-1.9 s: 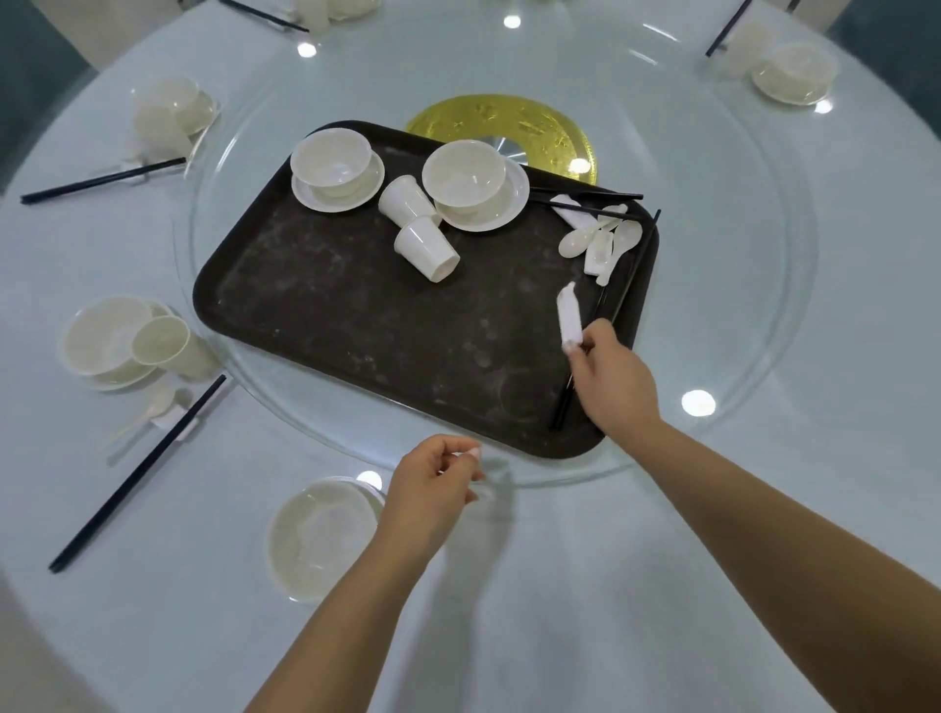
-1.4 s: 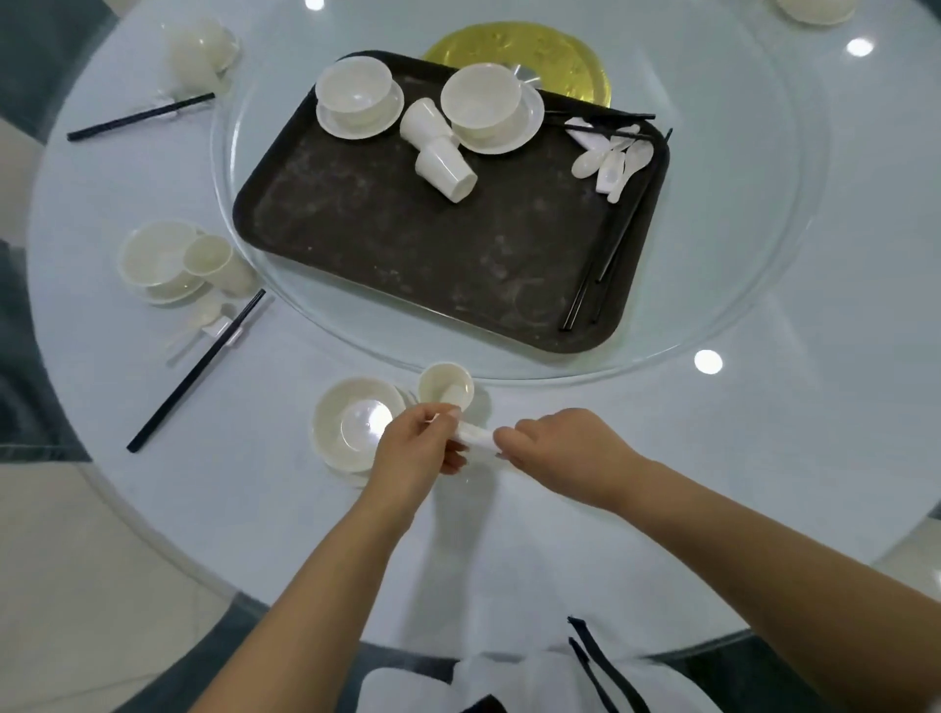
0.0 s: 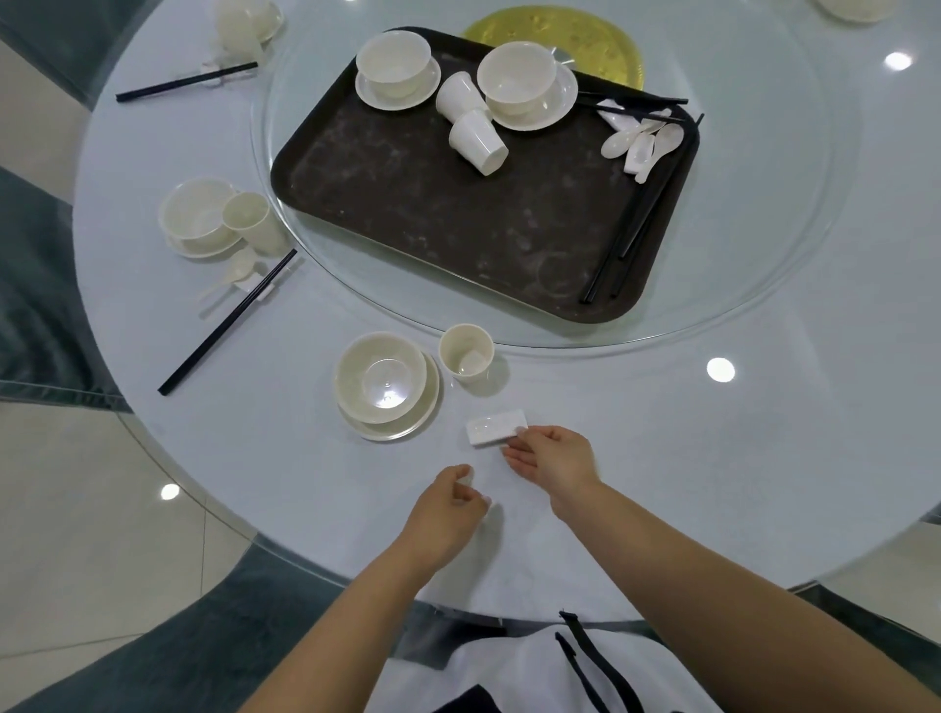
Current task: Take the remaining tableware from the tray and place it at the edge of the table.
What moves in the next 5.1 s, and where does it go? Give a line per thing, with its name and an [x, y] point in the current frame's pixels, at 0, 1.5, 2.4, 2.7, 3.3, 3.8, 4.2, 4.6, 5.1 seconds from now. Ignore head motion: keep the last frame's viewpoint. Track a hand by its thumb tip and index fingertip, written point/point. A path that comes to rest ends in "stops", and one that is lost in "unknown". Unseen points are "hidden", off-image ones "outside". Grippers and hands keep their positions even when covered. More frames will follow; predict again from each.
pair of black chopsticks: [609, 253] [627, 245] [487, 387] [484, 392] [514, 429] [506, 440] [503, 434] [514, 422] [504, 488]
left hand: [487, 493]/[469, 466] [483, 461]/[488, 456] [501, 389]/[511, 388] [493, 426]/[507, 427] [504, 475]/[517, 461] [488, 484]/[504, 468] [499, 479]/[504, 475] [500, 507]/[507, 509] [493, 568]/[500, 574]
right hand: [518, 429]/[518, 437] [587, 283]/[595, 291] [497, 468]/[487, 461] [493, 457]/[509, 475] [490, 445]/[485, 446] [491, 456]/[482, 442] [485, 445]/[478, 434] [504, 422]/[497, 414] [495, 480]/[497, 481]

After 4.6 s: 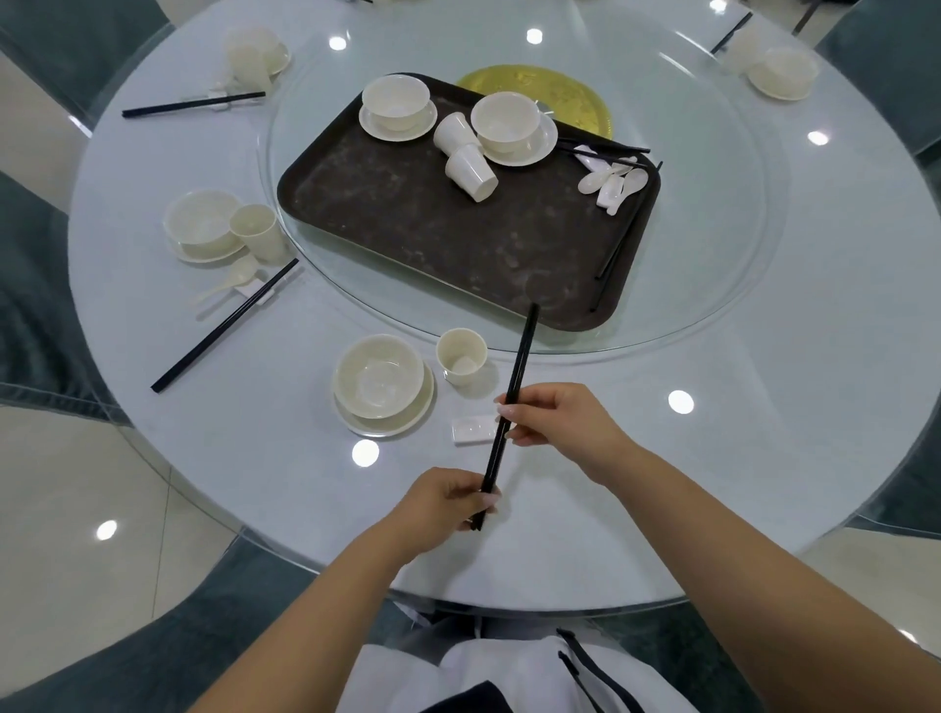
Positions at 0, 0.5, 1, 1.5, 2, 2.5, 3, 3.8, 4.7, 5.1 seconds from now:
pair of black chopsticks: [506, 418] [494, 485] [500, 467] stops
left hand: [495, 495]/[501, 496] [487, 556]/[493, 563] [505, 525]/[505, 535] [502, 502]/[478, 527] [483, 455]/[475, 477] [479, 443]/[479, 455] [465, 401]/[462, 428] [485, 256]/[489, 273] [487, 274]/[490, 288] [487, 287]/[491, 300]
right hand: [502, 409]/[495, 403] [489, 472]/[489, 474] [496, 461]/[498, 467] [495, 459]/[501, 463] [494, 457]/[505, 464] [498, 451]/[513, 458] [520, 374]/[538, 404] [604, 202]/[605, 208] [614, 213]/[617, 220] [607, 223]/[598, 234]

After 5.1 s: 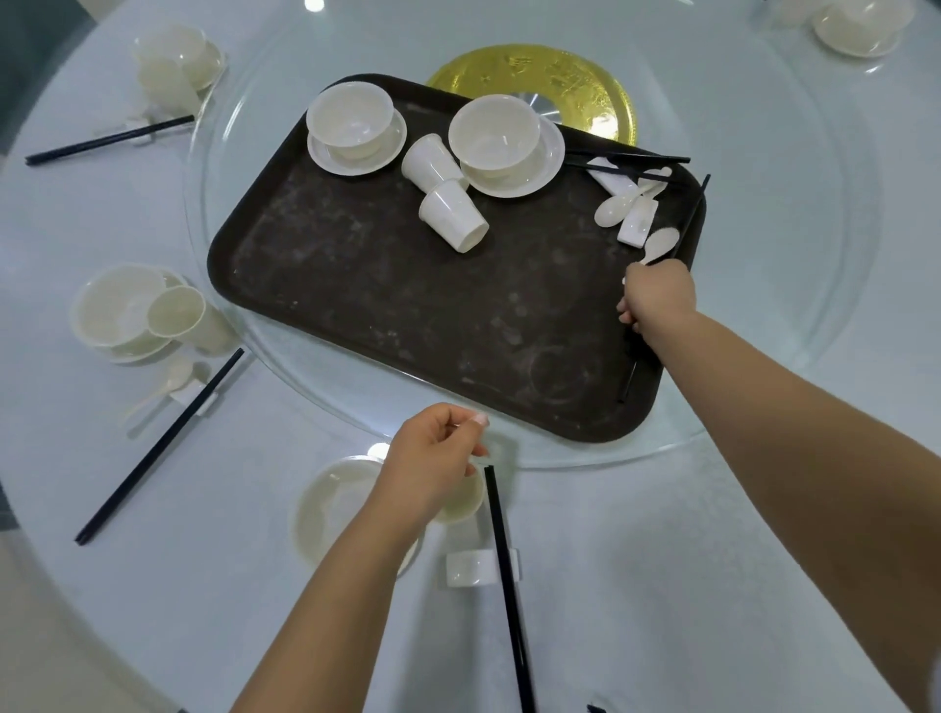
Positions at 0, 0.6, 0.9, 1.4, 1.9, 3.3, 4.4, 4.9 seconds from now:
white soup spoon: [656, 250] [489, 512] [470, 574] [464, 585] stops
left hand: [478, 409]/[486, 422] [500, 555]/[522, 577] [470, 615]/[492, 642] [467, 629]/[484, 655] [468, 637]/[488, 670] [447, 559]/[461, 583] [495, 666]/[503, 683] [486, 665]/[496, 681]
right hand: [638, 277]/[626, 289] [494, 585]/[484, 614] [471, 650]/[467, 676] [476, 642]/[477, 669] [483, 642]/[479, 665] [560, 475]/[587, 409] [501, 635]/[526, 629] [511, 634]/[526, 636]

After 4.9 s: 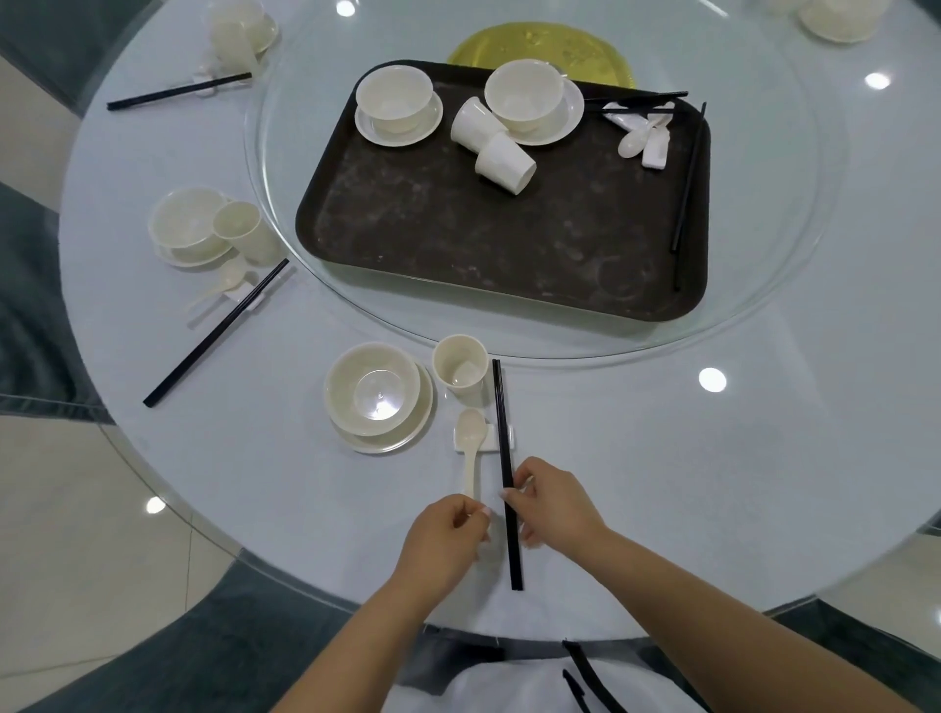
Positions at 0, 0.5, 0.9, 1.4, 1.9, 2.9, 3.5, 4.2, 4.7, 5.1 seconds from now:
left hand: [482, 503]/[489, 517] [475, 504]/[481, 518] [473, 504]/[481, 518] [468, 503]/[475, 516] [479, 497]/[494, 507] [516, 516]/[526, 534] outside outside outside outside
right hand: [504, 487]/[516, 491] [503, 492]/[517, 493] [503, 493]/[516, 495] [519, 460]/[539, 469] [592, 389]/[599, 341] [668, 368]/[697, 331] [659, 620]/[670, 565] outside outside outside

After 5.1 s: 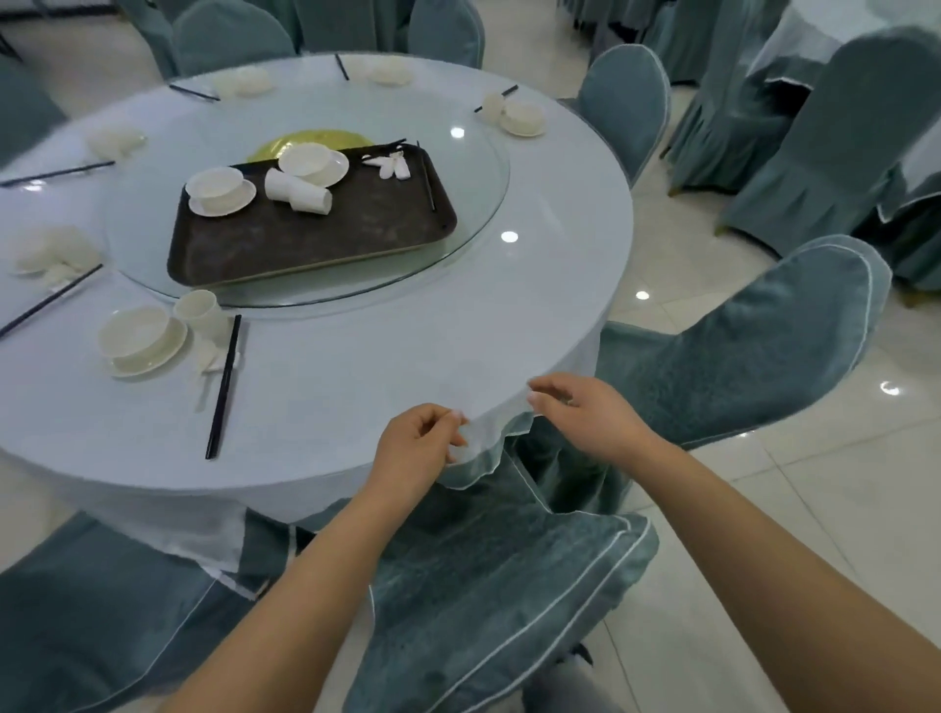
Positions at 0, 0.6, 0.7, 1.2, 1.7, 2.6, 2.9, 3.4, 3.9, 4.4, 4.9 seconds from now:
white bowl with saucer: [219, 191] [219, 191] [219, 191] [219, 191] [219, 191] [219, 191] [219, 191] [219, 191] [219, 191] [219, 191] [306, 231]
left hand: [452, 409]/[466, 425] [558, 315]/[572, 320] [562, 311]/[576, 315] [475, 329]/[488, 330] [381, 349]/[393, 343] [404, 259]/[412, 260] [388, 241]/[396, 241] [377, 230]/[373, 234] [415, 250]/[410, 251] [434, 242]/[426, 237] [437, 247]/[425, 236]
right hand: [528, 392]/[525, 380] [610, 291]/[594, 294] [611, 278]/[594, 283] [514, 289]/[512, 304] [381, 278]/[369, 275] [409, 251]/[388, 240] [424, 233]/[413, 229] [425, 206]/[419, 204] [432, 209]/[429, 206] [389, 194]/[384, 196] [347, 208]/[354, 219]

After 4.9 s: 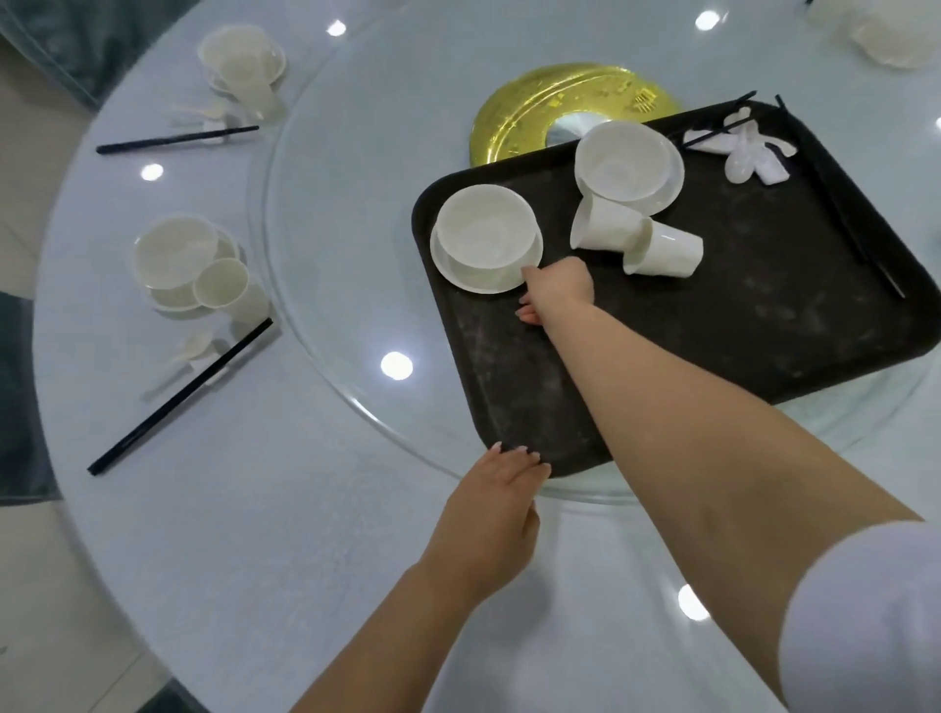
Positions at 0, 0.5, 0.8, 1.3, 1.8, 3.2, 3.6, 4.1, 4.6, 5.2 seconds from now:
white bowl with saucer: [487, 235] [521, 316] [496, 417] [376, 614] [385, 569] [378, 525] stops
small white cup: [663, 250] [663, 250] [663, 250] [663, 250] [663, 250] [648, 280] [578, 446] [484, 558] [472, 573] [465, 628]
left hand: [539, 493]/[552, 448] [483, 521]/[477, 462] [402, 553]/[399, 523] [355, 651]/[326, 593] [356, 625]/[340, 569] [445, 432]/[456, 427] [427, 477]/[438, 468] [384, 556]/[396, 544] [368, 597]/[376, 592] [389, 664]/[401, 674]
right hand: [529, 273]/[527, 291] [571, 349]/[570, 350] [561, 451]/[562, 448] [456, 621]/[459, 611] [450, 586]/[452, 578] [641, 306]/[675, 263] [544, 471]/[589, 416] [469, 558]/[487, 509] [473, 558]/[499, 506] [612, 551]/[628, 492]

